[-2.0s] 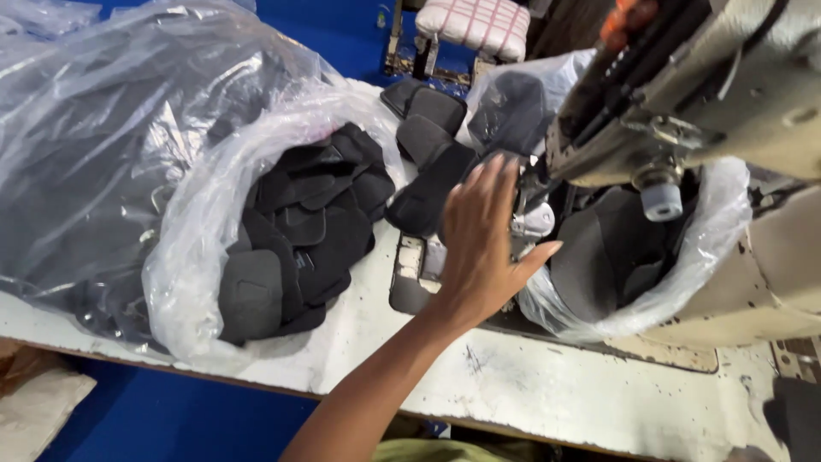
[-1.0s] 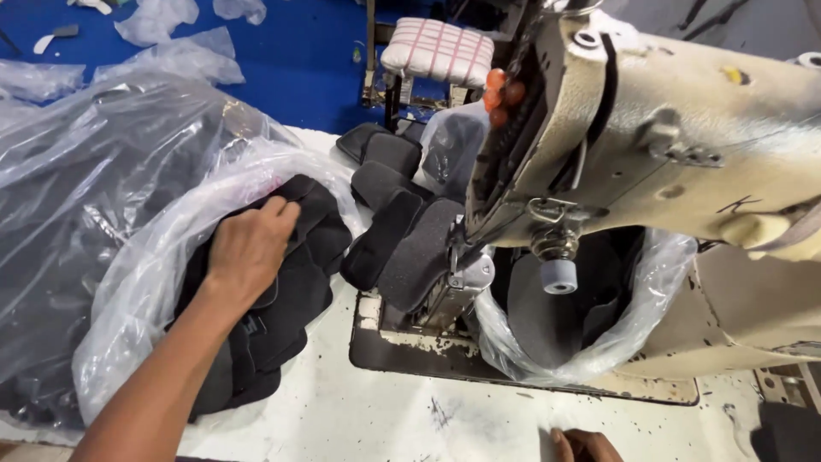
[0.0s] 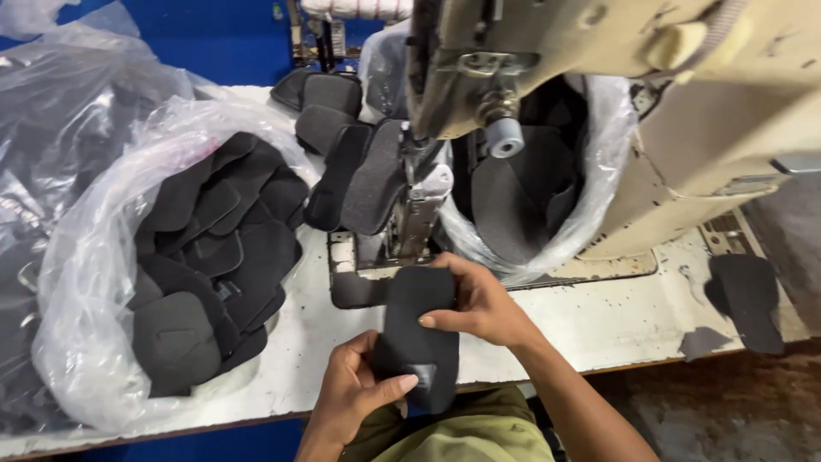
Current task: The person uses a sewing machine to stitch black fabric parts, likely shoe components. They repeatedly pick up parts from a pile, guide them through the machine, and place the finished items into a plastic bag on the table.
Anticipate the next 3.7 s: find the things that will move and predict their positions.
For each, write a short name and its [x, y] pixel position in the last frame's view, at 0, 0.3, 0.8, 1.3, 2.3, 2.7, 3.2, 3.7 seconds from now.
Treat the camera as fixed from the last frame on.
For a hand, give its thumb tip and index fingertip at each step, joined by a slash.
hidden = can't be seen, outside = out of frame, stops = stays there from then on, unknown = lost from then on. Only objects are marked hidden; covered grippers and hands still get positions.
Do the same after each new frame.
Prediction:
black fabric shoe tongue with logo: [419, 336] [398, 310] [385, 286] [393, 299] [340, 279] [340, 273] [390, 261] [402, 257]
grey foam tongue lining: [507, 208] [507, 208] [493, 199] [534, 188] [382, 284] [380, 282] [416, 315] [393, 306]
left hand: [409, 379]/[401, 339] [404, 333]/[390, 315] [390, 309]/[371, 269] [392, 333]/[386, 293] [361, 294]/[372, 291] [388, 322]/[374, 277] [414, 352]/[394, 293] [413, 351]/[414, 297]
right hand: [426, 317]/[425, 282] [415, 310]/[417, 283] [493, 223]/[512, 195] [538, 201]/[542, 188] [393, 313]/[373, 275] [391, 312]/[372, 267] [417, 283]/[425, 269] [450, 294]/[437, 286]

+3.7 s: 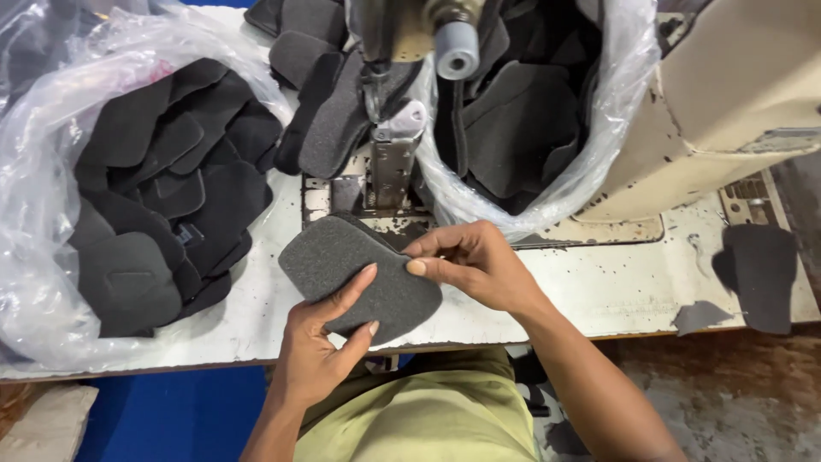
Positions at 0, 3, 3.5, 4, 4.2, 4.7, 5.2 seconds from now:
grey foam tongue lining: [359, 278] [283, 120] [307, 201] [314, 149] [313, 153] [322, 105] [339, 115]
stitched grey padded shoe tongue: [336, 118] hidden hidden hidden hidden hidden [291, 18]
left hand: [374, 329]/[376, 272] [317, 141]/[260, 89] [289, 242]/[265, 200] [330, 198]/[295, 161] [329, 195]/[293, 158] [282, 86]/[290, 83] [326, 73]/[332, 70]

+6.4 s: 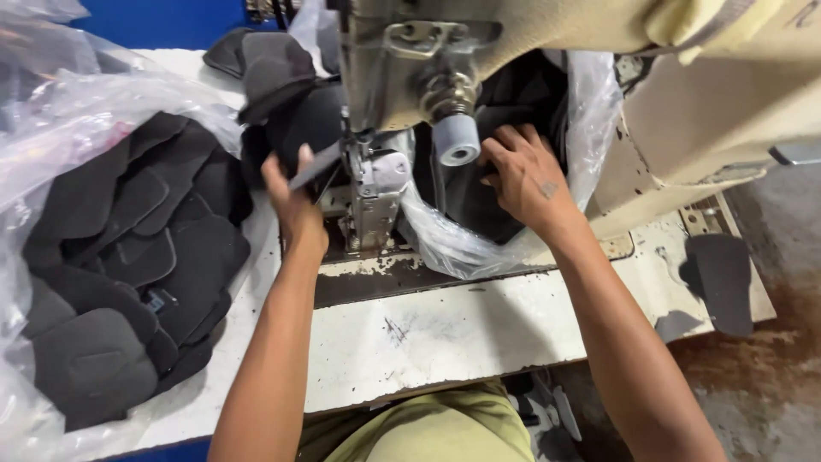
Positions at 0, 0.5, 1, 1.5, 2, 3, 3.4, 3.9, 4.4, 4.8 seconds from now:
grey foam tongue lining: [472, 193] [498, 191] [441, 251] [439, 305] [436, 313] [359, 322] [366, 340] [349, 329] [333, 316] [352, 291]
black fabric shoe tongue with logo: hidden hidden hidden [177, 217] [277, 290] [324, 311] [336, 316] [324, 299] [313, 282] [323, 243]
left hand: [304, 149]/[284, 144] [348, 249]/[317, 227] [445, 303]/[420, 275] [218, 200]/[189, 188] [257, 314]/[234, 289] [351, 351]/[341, 318] [373, 377]/[301, 318] [360, 381]/[364, 337] [353, 374]/[340, 323] [375, 340]/[354, 281]
right hand: [488, 178]/[486, 159] [525, 183]/[513, 179] [492, 279]/[516, 262] [476, 323]/[464, 310] [464, 335]/[460, 319] [375, 352]/[363, 313] [377, 323]/[377, 277] [360, 306]/[372, 288] [375, 299]/[369, 293] [396, 266]/[394, 260]

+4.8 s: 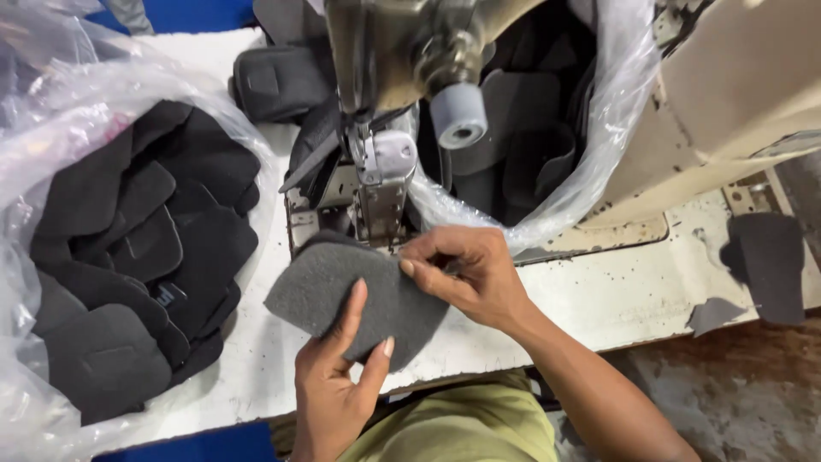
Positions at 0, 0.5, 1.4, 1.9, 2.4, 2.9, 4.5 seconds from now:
grey foam tongue lining: [357, 302] [324, 200] [298, 156] [257, 177] [251, 181] [272, 205] [339, 163]
stitched grey padded shoe tongue: [282, 83] [282, 83] [282, 83] [282, 83] [282, 83] [282, 83] [280, 44]
left hand: [385, 341]/[361, 280] [345, 266]/[319, 171] [272, 217]/[300, 169] [302, 250]/[293, 168] [337, 214]/[277, 147] [240, 251]/[177, 209] [335, 127]/[330, 97]
right hand: [406, 265]/[404, 257] [376, 170]/[385, 168] unknown

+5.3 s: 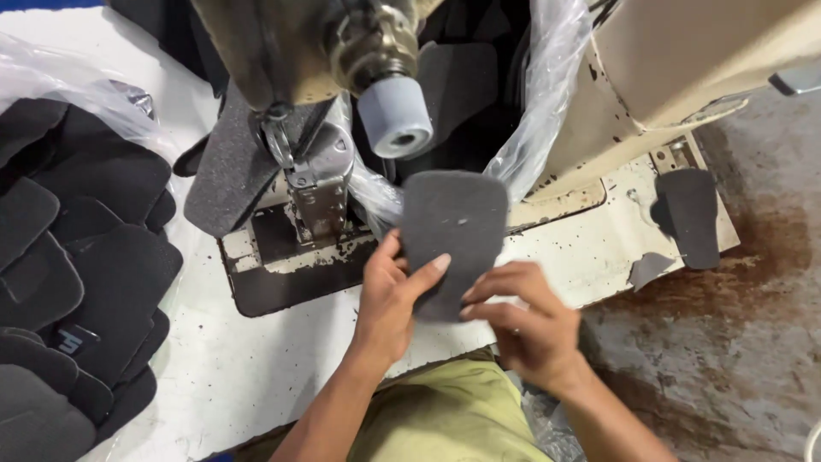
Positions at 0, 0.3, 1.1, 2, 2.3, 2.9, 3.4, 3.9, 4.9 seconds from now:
grey foam tongue lining: [452, 244] [440, 309] [416, 316] [395, 261] [307, 304] [299, 309] [327, 357] [301, 329] [214, 169]
black fabric shoe tongue with logo: [115, 282] [115, 282] [75, 322] [289, 337] [275, 396] [244, 380] [202, 358] [162, 339] hidden
left hand: [436, 263]/[430, 223] [417, 324]/[401, 248] [99, 291]/[70, 284] [315, 370]/[300, 323] [282, 346]/[298, 322] [310, 361]/[261, 305] [327, 408]/[297, 358] [323, 383]/[295, 316] [178, 236]/[191, 153]
right hand: [487, 309]/[472, 310] [451, 314]/[465, 284] [438, 326]/[431, 317] [381, 308]/[380, 280] [320, 350]/[303, 305] [305, 352]/[285, 294] [300, 332]/[312, 297] [347, 296]/[339, 287] [722, 145]/[705, 137]

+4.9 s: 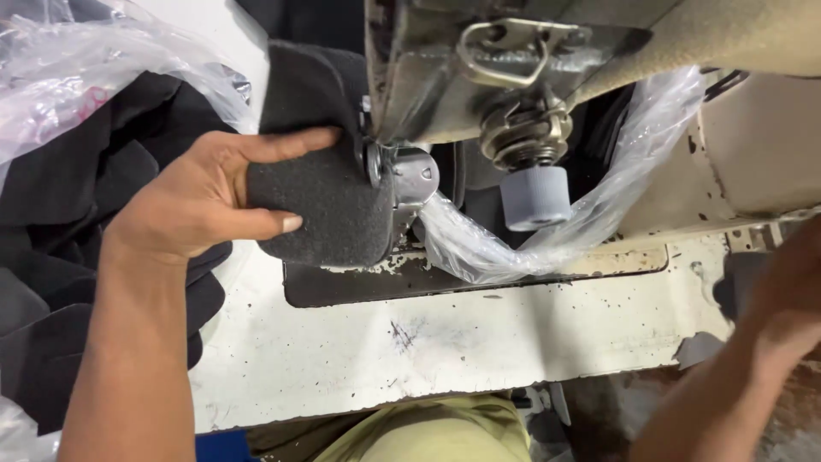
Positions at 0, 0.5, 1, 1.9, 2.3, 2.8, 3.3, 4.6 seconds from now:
grey foam tongue lining: [321, 167] [302, 141] [260, 214] [274, 238] [302, 217] [305, 200] [327, 102] [353, 119]
left hand: [283, 224]/[318, 154] [283, 214]/[311, 143] [334, 277]/[311, 204] [239, 292]/[190, 221] [317, 278]/[290, 233] [332, 256]/[296, 213] [283, 72]/[306, 75] unknown
right hand: outside/[816, 232] [810, 254]/[786, 252] [807, 258]/[783, 251] outside/[802, 225] outside outside outside [412, 306]/[409, 268]

